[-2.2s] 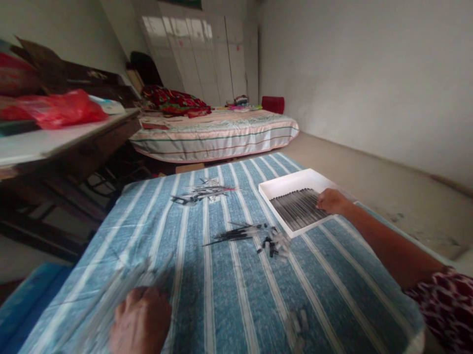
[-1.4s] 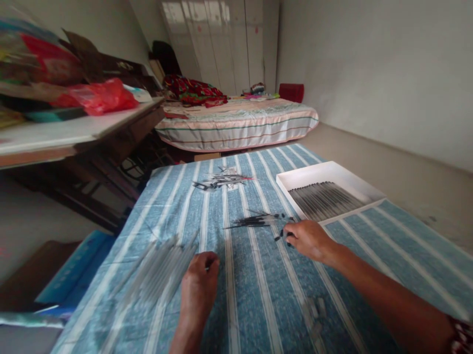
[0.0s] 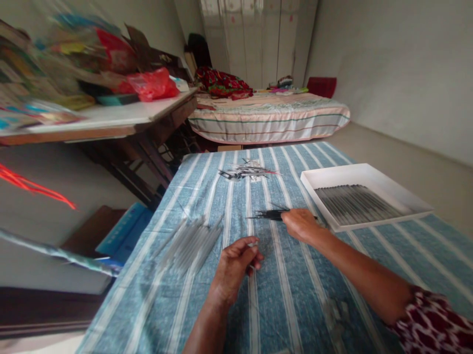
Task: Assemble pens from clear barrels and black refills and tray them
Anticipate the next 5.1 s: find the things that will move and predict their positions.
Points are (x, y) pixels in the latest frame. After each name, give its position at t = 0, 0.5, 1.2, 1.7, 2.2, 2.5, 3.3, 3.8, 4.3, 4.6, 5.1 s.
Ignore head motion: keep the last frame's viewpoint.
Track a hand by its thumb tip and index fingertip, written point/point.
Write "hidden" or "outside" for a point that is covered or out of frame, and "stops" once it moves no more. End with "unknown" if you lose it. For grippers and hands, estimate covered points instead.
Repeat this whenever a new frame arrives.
clear pen barrel: (250, 252) (249, 251) (255, 253) (259, 256) (257, 251) (261, 255) (265, 262) (266, 263) (271, 265) stops
black pen refill: hidden (281, 227) (276, 237) (272, 246) hidden hidden hidden hidden hidden hidden hidden
small black pen plug: hidden hidden hidden hidden hidden hidden (274, 251) (276, 255) (279, 260) (281, 260) hidden
left hand: (260, 247)/(259, 242) (260, 249)/(261, 243) (267, 254)/(268, 248) (270, 256)/(272, 254) (263, 249)/(267, 240) (269, 253)/(272, 246) (275, 257)/(277, 257) (278, 261)/(281, 264) (281, 267)/(283, 271) (282, 269)/(285, 273) (283, 269)/(283, 276)
right hand: (289, 222)/(288, 224) (291, 226)/(288, 228) (291, 235)/(288, 238) (284, 241)/(282, 244) (303, 226)/(304, 231) (301, 236)/(301, 243) (278, 252)/(278, 250) (279, 256)/(280, 256) (280, 260)/(286, 270) (280, 262)/(285, 265) (277, 258)/(291, 272)

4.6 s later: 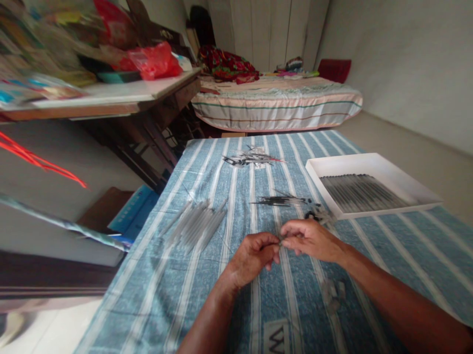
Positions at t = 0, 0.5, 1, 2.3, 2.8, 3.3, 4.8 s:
clear pen barrel: (272, 247) (271, 247) (275, 246) (270, 232) (260, 228) (256, 231) (256, 231)
small black pen plug: (281, 242) hidden hidden (276, 221) (260, 210) (235, 212) (230, 218)
clear pen cap: hidden hidden hidden hidden hidden (296, 238) (279, 243)
left hand: (282, 249)/(284, 253) (283, 249)/(282, 255) (284, 252)/(284, 256) (273, 243)/(266, 250) (272, 232)/(264, 238) (263, 226)/(258, 228) (261, 225)/(257, 227)
right hand: (280, 243)/(284, 247) (277, 240)/(290, 252) (279, 241)/(291, 254) (306, 210)/(312, 219) (307, 222)/(309, 220) (299, 239)/(302, 234) (282, 250)/(283, 254)

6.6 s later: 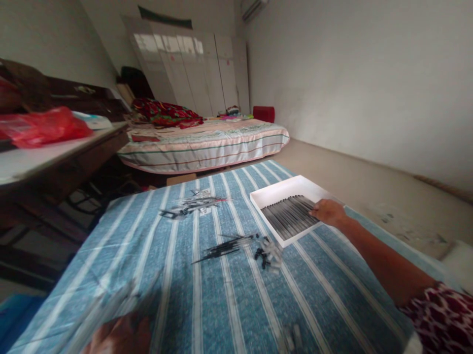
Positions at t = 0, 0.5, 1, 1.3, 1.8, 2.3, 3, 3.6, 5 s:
clear pen barrel: hidden hidden (162, 308) (169, 308) (182, 315) (192, 314) (198, 319) (205, 317) (213, 326)
black pen refill: hidden hidden hidden hidden hidden hidden (238, 255) (239, 273) (228, 302)
right hand: (310, 211)/(315, 216) (312, 212)/(316, 215) (281, 248)/(282, 254) (273, 264)/(275, 268) (262, 263)/(264, 266) (251, 247)/(253, 250) (251, 255)/(253, 258) (259, 258)/(258, 261) (242, 285)/(241, 288)

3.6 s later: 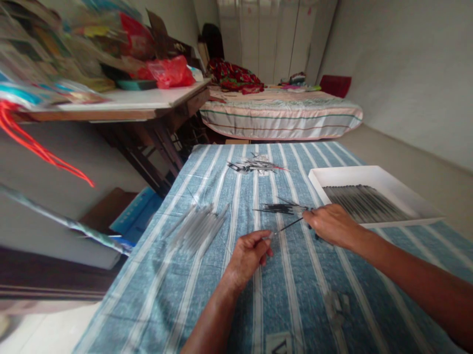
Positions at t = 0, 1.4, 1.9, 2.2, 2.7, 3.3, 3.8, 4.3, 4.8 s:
clear pen barrel: (265, 241) (272, 248) (268, 239) (272, 241) (278, 247) (278, 251) (283, 257) stops
black pen refill: (291, 224) (285, 239) hidden hidden hidden hidden hidden hidden hidden
small black pen plug: hidden hidden hidden hidden (289, 237) (288, 243) (293, 254) (295, 256) (296, 257)
left hand: (271, 240)/(274, 234) (281, 247)/(284, 245) (276, 239)/(279, 232) (277, 241)/(282, 232) (282, 248)/(289, 236) (283, 249)/(290, 241) (290, 261)/(294, 264) (289, 261)/(294, 264) (290, 264)/(296, 268)
right hand: (315, 219)/(312, 222) (301, 232)/(296, 234) (314, 224)/(316, 230) (309, 225)/(309, 230) (294, 237)/(291, 235) (292, 242)/(288, 242) (295, 253)/(302, 265) (292, 251)/(302, 265) (292, 254)/(303, 269)

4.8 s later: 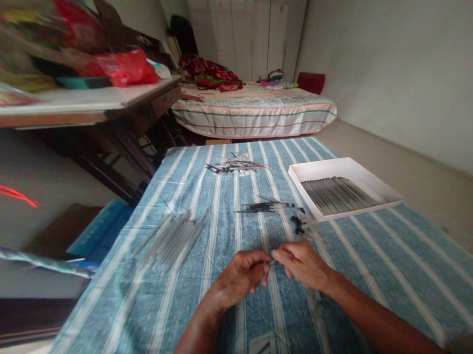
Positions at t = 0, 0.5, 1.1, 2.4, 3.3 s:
clear pen barrel: (265, 262) (268, 265) (266, 260) (247, 248) (251, 250)
small black pen plug: (277, 259) (279, 260) (279, 252) (228, 224) (229, 227)
clear pen cap: hidden hidden hidden (289, 270) (270, 264)
left hand: (270, 267)/(277, 269) (273, 269)/(276, 269) (268, 268)/(266, 280) (249, 239)/(245, 241) (252, 239)/(248, 242)
right hand: (272, 256)/(284, 270) (275, 252)/(285, 269) (276, 244)/(290, 259) (292, 275)/(295, 282) (268, 265)/(270, 278)

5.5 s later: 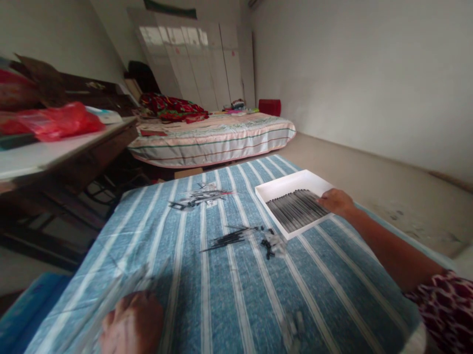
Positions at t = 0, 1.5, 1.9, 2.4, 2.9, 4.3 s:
clear pen barrel: hidden (220, 304) (225, 310) (227, 310) (221, 307) (212, 302)
small black pen plug: hidden (250, 286) (234, 299) (238, 302) (256, 280) (256, 280)
right hand: (318, 200)/(322, 205) (252, 289)/(253, 294) (238, 298)/(237, 304) (243, 300)/(242, 306) (256, 256)/(258, 262) (272, 261)/(273, 270)

